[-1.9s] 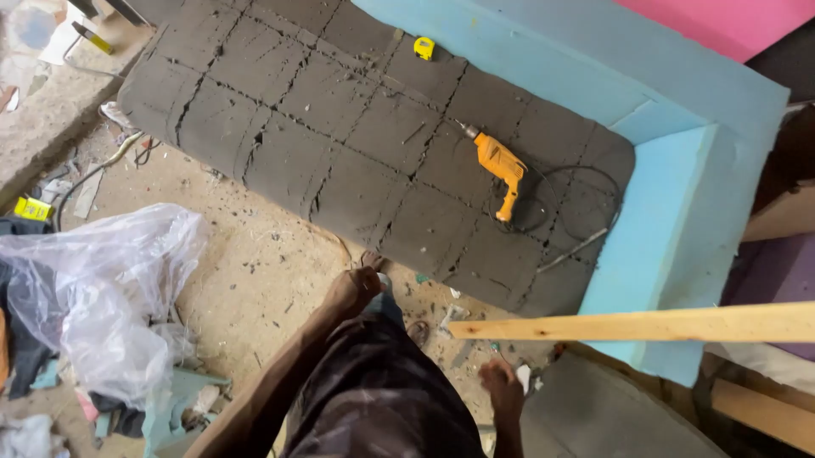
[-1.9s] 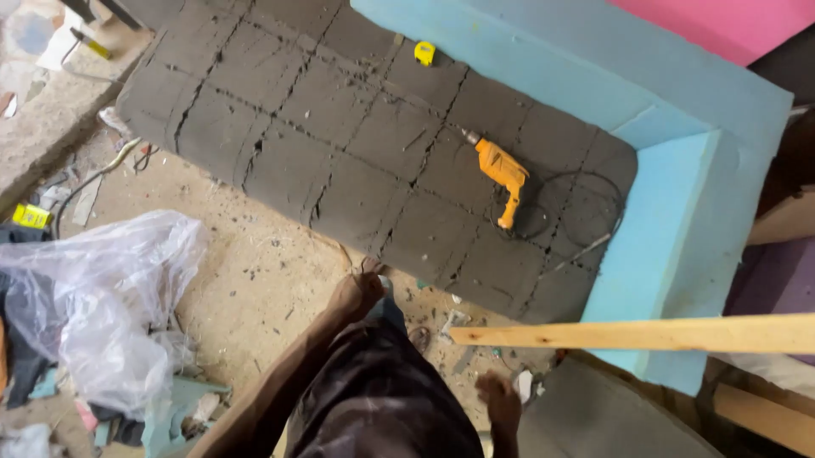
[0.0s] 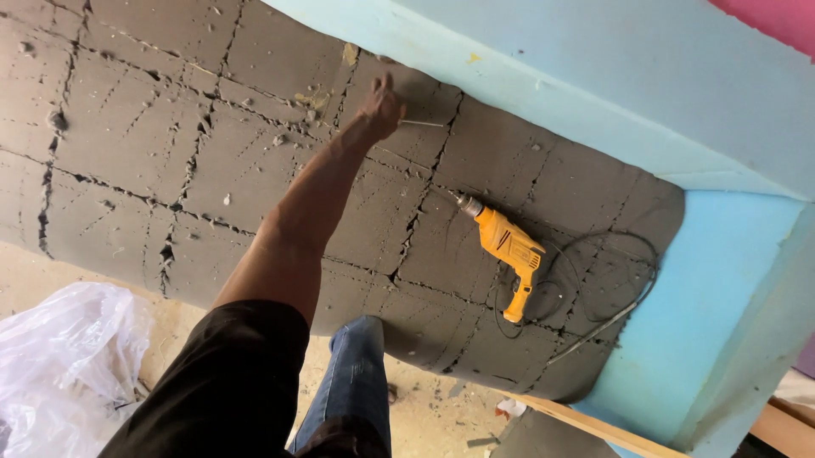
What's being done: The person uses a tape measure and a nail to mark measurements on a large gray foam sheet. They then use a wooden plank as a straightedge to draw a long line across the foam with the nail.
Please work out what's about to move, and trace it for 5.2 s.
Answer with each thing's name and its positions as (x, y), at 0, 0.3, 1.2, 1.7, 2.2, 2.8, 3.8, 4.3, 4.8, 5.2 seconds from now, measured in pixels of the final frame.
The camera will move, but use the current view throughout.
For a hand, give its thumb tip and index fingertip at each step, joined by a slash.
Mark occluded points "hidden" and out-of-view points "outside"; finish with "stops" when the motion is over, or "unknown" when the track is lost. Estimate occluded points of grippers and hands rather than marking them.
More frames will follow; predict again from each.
yellow tape measure: hidden (426, 265) outside outside outside outside outside outside outside outside
left hand: (406, 109)/(397, 120) (429, 226)/(425, 224) outside outside outside outside outside outside outside outside

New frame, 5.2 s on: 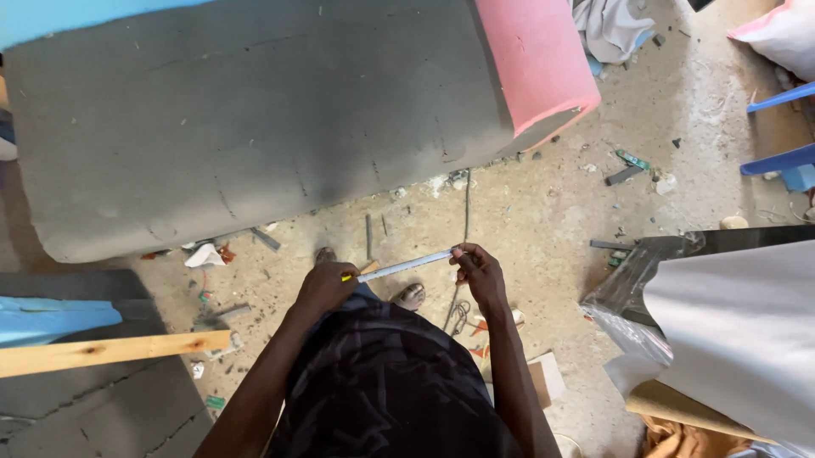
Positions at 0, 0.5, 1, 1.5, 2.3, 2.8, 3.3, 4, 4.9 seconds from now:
yellow tape measure: (345, 277) (397, 235) (433, 185) (456, 205) (503, 161) (505, 232) (524, 208) (495, 157) (471, 135)
metal nail: hidden hidden hidden hidden hidden hidden (543, 77) (520, 9) (521, 8)
left hand: (359, 279)/(361, 277) (405, 238)/(405, 239) (432, 185)/(432, 190) (459, 205)/(459, 212) (497, 157)/(505, 167) (509, 222)/(511, 230) (526, 203)/(528, 207) (493, 153)/(493, 153) (470, 132)/(471, 132)
right hand: (455, 250)/(454, 249) (501, 200)/(499, 203) (600, 143)/(597, 146) (585, 70)/(580, 74) (501, 102)/(503, 116) (476, 42)/(475, 47) (546, 80)/(544, 88) (525, 11)/(539, 16) (521, 10)/(535, 21)

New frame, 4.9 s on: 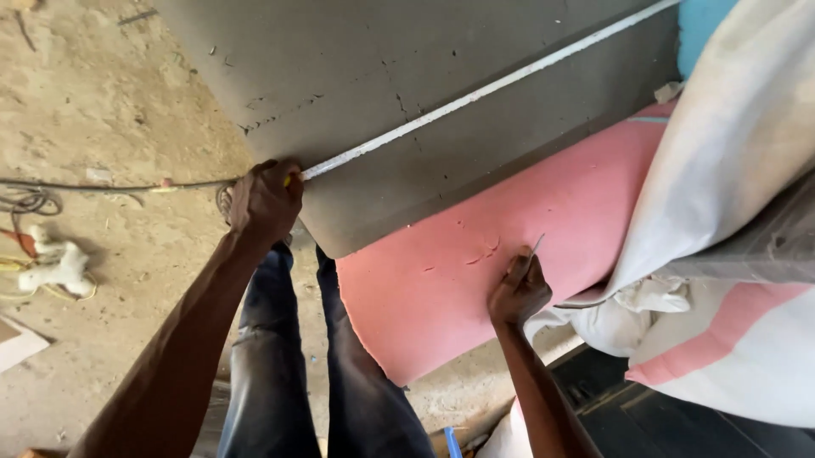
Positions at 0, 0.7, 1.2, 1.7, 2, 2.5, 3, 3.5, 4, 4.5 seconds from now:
yellow tape measure: (289, 181) (291, 181) (296, 181) (295, 181) (296, 181) (297, 182) (295, 181) (296, 183) (313, 174) (295, 182)
metal nail: (535, 248) (553, 162) (545, 91) (530, 84) (532, 86) (535, 87) (619, 86) (603, 58) (602, 76) hidden
right hand: (531, 251)/(511, 277) (544, 176)/(544, 185) (554, 94)/(550, 88) (537, 87)/(533, 78) (539, 88)/(533, 81) (540, 89)/(536, 83) (612, 78)/(603, 73) (616, 65)/(606, 59) (588, 54)/(590, 51) (568, 51)/(570, 52)

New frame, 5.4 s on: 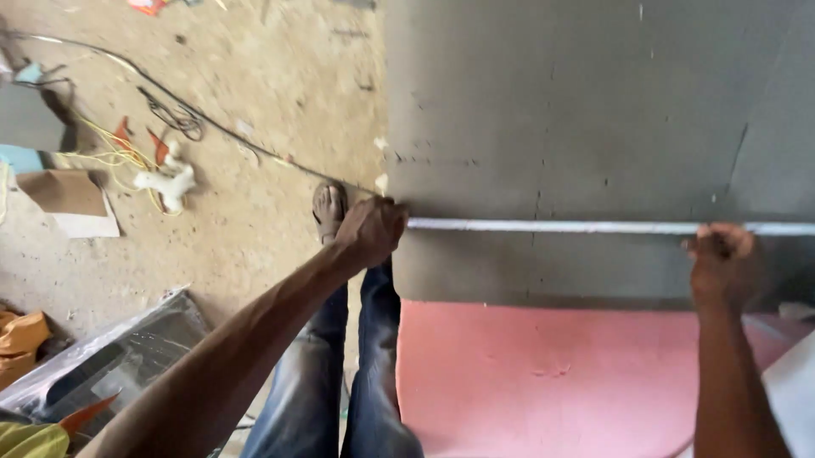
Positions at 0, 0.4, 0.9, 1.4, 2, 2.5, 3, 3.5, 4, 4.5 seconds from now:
yellow tape measure: (397, 221) (267, 252) (213, 263) (300, 244) (331, 209) (357, 207) (378, 205) (391, 219) (389, 231) (472, 222)
left hand: (400, 213)/(394, 231) (276, 251)/(275, 259) (204, 264)/(209, 267) (302, 237)/(307, 246) (337, 212)/(335, 213) (356, 201)/(358, 211) (375, 196)/(378, 211) (397, 218)/(403, 220) (396, 234)/(397, 234) (481, 224)/(481, 227)
right hand: (705, 224)/(708, 227) (651, 253)/(651, 246) (579, 211)/(568, 211) (448, 216)/(447, 218) (536, 230)/(542, 229) (550, 205)/(546, 203) (548, 202)/(546, 201) (562, 212)/(551, 215) (776, 263)/(784, 271) (730, 314)/(721, 296)

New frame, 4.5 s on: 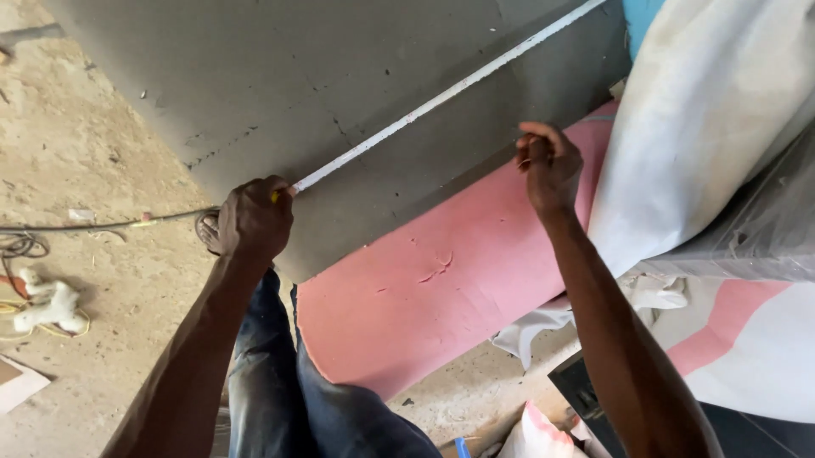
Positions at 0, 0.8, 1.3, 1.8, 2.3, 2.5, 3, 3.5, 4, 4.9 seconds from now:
yellow tape measure: (276, 196) (277, 188) (274, 187) (275, 188) (277, 188) (277, 187) (278, 188) (279, 187) (279, 188) (171, 271)
metal nail: hidden hidden hidden (529, 63) (518, 67) (511, 66) (513, 77) (510, 72) (537, 112) hidden
left hand: (286, 192)/(289, 194) (285, 184)/(294, 193) (291, 182)/(291, 191) (292, 181)/(294, 190) (292, 180)/(295, 192) (294, 181)/(295, 190) (291, 182)/(295, 191) (291, 180)/(295, 188) (287, 187)/(291, 185) (187, 265)/(193, 268)
right hand: (534, 141)/(519, 128) (552, 64)/(543, 78) (559, 50)/(545, 72) (539, 70)/(526, 54) (537, 75)/(519, 61) (524, 74)/(517, 59) (530, 83)/(519, 74) (526, 78)/(515, 70) (553, 123)/(540, 112) (512, 89)/(510, 86)

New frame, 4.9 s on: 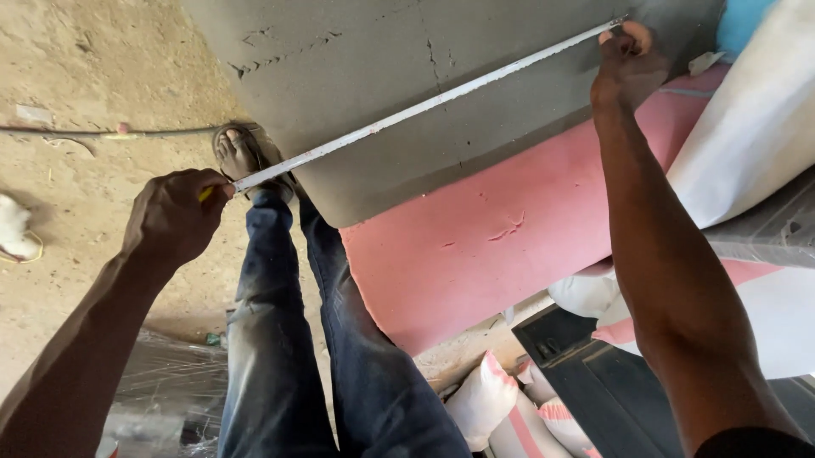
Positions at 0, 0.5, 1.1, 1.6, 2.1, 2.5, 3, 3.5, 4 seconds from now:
yellow tape measure: (208, 193) (211, 190) (370, 127) (362, 133) (367, 133) (371, 132) (369, 131) stops
metal nail: hidden hidden hidden hidden hidden hidden (469, 114) (462, 107) (458, 100)
left hand: (227, 189)/(232, 192) (243, 185)/(229, 188) (369, 115)/(366, 133) (369, 125)/(365, 129) (378, 130)/(364, 128) (382, 130)/(368, 130) (383, 125)/(366, 124) (386, 123)/(366, 126) (377, 117)/(361, 127)
right hand: (618, 35)/(616, 32) (621, 73)/(646, 46) (624, 26)/(632, 34) (603, 77)/(618, 60) (604, 33)/(614, 46) (609, 25)/(612, 50) (487, 125)/(480, 108) (486, 131)/(461, 112) (487, 127)/(460, 108)

